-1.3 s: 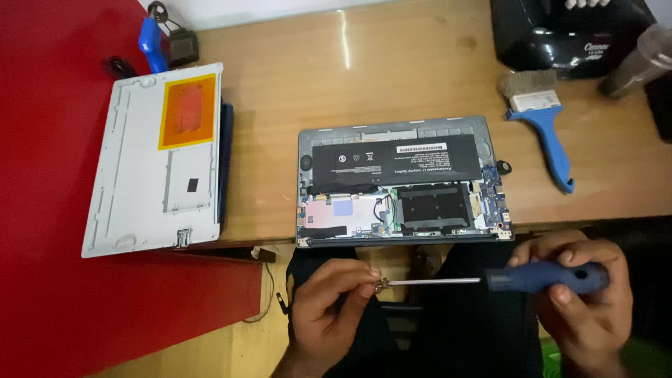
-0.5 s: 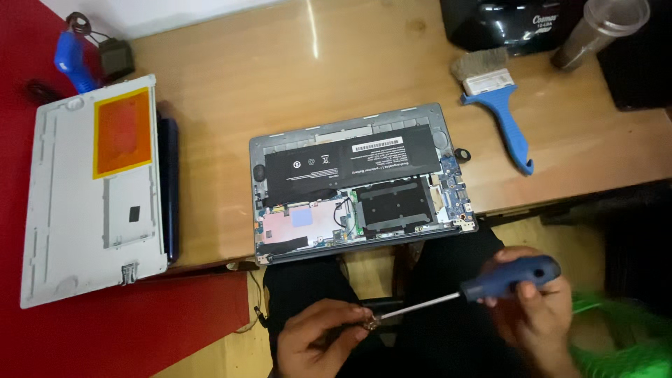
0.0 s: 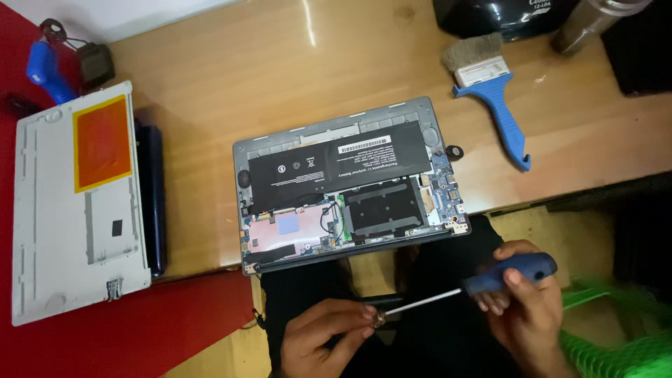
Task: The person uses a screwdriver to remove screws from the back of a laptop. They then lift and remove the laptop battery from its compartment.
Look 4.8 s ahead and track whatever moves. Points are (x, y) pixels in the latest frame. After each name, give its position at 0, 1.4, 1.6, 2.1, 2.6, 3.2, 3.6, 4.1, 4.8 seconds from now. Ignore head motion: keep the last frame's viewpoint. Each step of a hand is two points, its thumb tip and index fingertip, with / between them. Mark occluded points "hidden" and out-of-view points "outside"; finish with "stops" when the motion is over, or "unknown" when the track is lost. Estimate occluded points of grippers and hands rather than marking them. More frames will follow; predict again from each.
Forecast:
blue-handled screwdriver: (479, 285) (467, 271) (465, 245) (416, 136) (398, 128) (372, 134) (340, 144) (303, 163) (316, 162)
left hand: (373, 327)/(372, 321) (352, 307)/(358, 296) (346, 287)/(352, 268) (347, 198)/(360, 178) (347, 184)/(358, 176) (344, 183)/(358, 175) (342, 187)/(354, 176) (343, 188)/(352, 176) (351, 193)/(347, 189)
right hand: (508, 273)/(498, 258) (496, 267)/(486, 247) (494, 241)/(495, 220) (431, 121)/(440, 90) (406, 106)/(416, 82) (369, 144)/(373, 108) (340, 164)/(332, 132) (258, 86)/(281, 108) (270, 145)/(278, 163)

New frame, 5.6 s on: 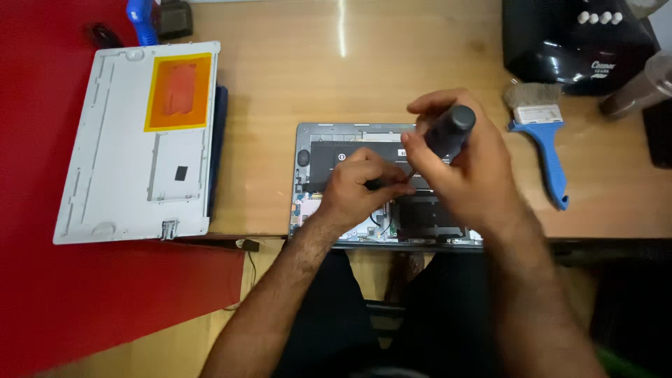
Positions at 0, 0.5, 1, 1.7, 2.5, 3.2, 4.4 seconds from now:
blue-handled screwdriver: (433, 147) (429, 158) (414, 159) (417, 162) (421, 167) (420, 161) (429, 165)
right hand: (406, 134)/(413, 111) (419, 150)/(487, 158) (384, 148)/(459, 164) (446, 186)/(375, 182) (394, 145)/(462, 149) (451, 155)/(404, 129) (467, 160)/(403, 151)

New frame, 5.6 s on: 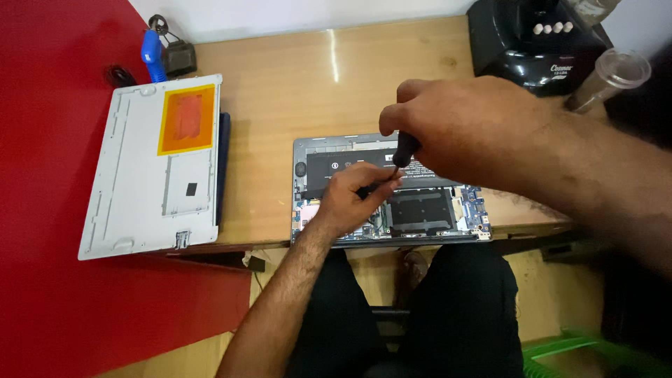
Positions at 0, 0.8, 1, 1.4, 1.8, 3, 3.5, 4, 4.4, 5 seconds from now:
blue-handled screwdriver: (404, 153) (429, 162) (444, 154) (487, 175) (477, 200) (514, 209) (525, 203) (512, 160) (510, 169) (507, 173)
left hand: (396, 185)/(399, 174) (380, 166)/(387, 169) (373, 167)/(384, 160) (375, 173)/(389, 164) (377, 171)/(386, 161) (385, 177)/(395, 164) (387, 177)/(396, 168) (382, 167)/(393, 155) (376, 167)/(380, 158) (324, 193)/(326, 183)
right hand: (421, 144)/(391, 135) (448, 172)/(411, 148) (467, 163)/(429, 137) (502, 199)/(500, 167) (483, 221)/(491, 208) (519, 223)/(538, 221) (555, 211)/(559, 201) (550, 139)/(535, 151) (549, 145)/(533, 152) (543, 149)/(529, 154)

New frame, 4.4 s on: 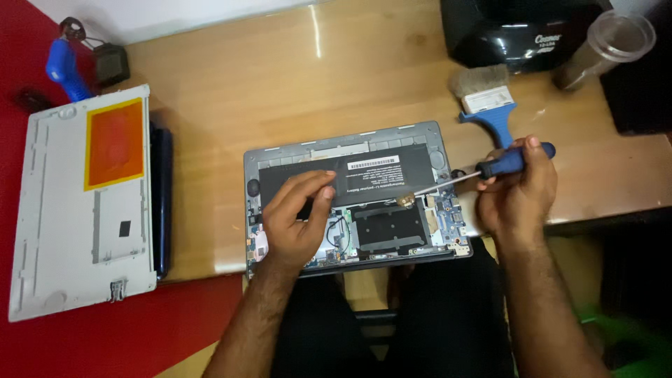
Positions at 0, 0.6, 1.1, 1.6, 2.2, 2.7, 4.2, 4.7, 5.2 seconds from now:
left hand: (326, 190)/(331, 178) (267, 228)/(269, 216) (247, 268)/(252, 240) (248, 273)/(260, 243) (256, 273)/(263, 243) (254, 271)/(258, 242) (259, 275)/(260, 244) (306, 283)/(226, 260) (308, 285)/(242, 256)

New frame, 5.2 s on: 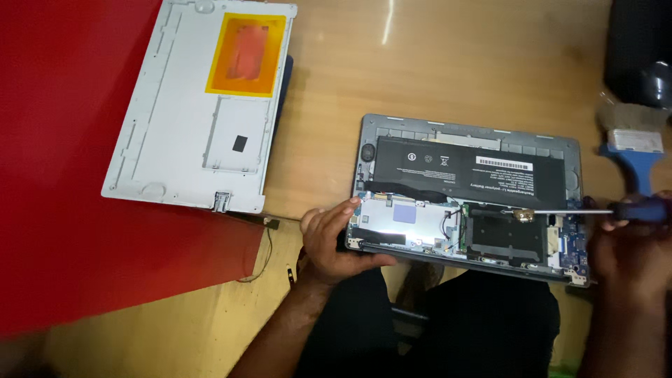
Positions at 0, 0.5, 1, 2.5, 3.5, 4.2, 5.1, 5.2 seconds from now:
blue-handled screwdriver: (620, 211) (619, 211) (619, 213) (655, 223) (481, 215) (489, 214) (431, 205) (422, 207)
gray laptop with exposed internals: (468, 196) (468, 196) (467, 197) (481, 203) stops
left hand: (399, 262)/(350, 211) (398, 262)/(353, 212) (396, 263)/(356, 214) (418, 277)/(372, 232) (374, 225)/(380, 221) (381, 228)/(387, 224) (374, 229)/(390, 223) (375, 227)/(389, 222)
right hand: (669, 204)/(658, 198) (666, 210)/(654, 196) (667, 218)/(655, 200) (626, 243)/(652, 235) (517, 188)/(537, 189) (528, 185)/(557, 187) (436, 219)/(505, 200) (429, 225)/(487, 202)

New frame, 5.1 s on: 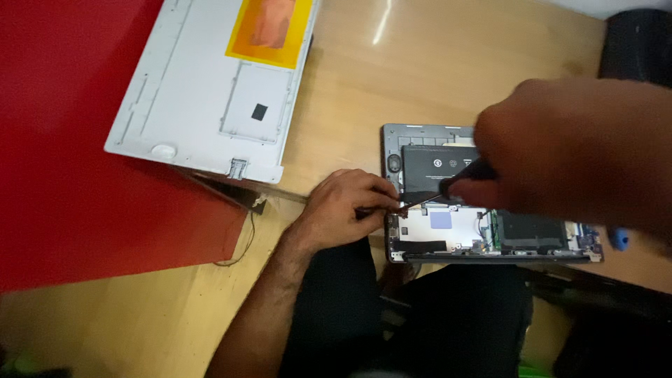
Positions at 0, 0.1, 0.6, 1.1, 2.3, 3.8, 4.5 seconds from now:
blue-handled screwdriver: (454, 187) (445, 188) (453, 195) (461, 201) (487, 197) (472, 199) hidden
left hand: (383, 212)/(400, 207) (385, 210)/(399, 206) (386, 209)/(388, 205) (386, 210)/(394, 203) (386, 234)/(387, 220) (431, 217)/(444, 208) (411, 212)/(411, 213)
right hand: (458, 201)/(526, 187) (452, 205)/(508, 187) (460, 197)/(407, 188) (463, 208)/(512, 210) (491, 200)/(478, 196) (404, 201)/(486, 190) (434, 231)/(407, 215)

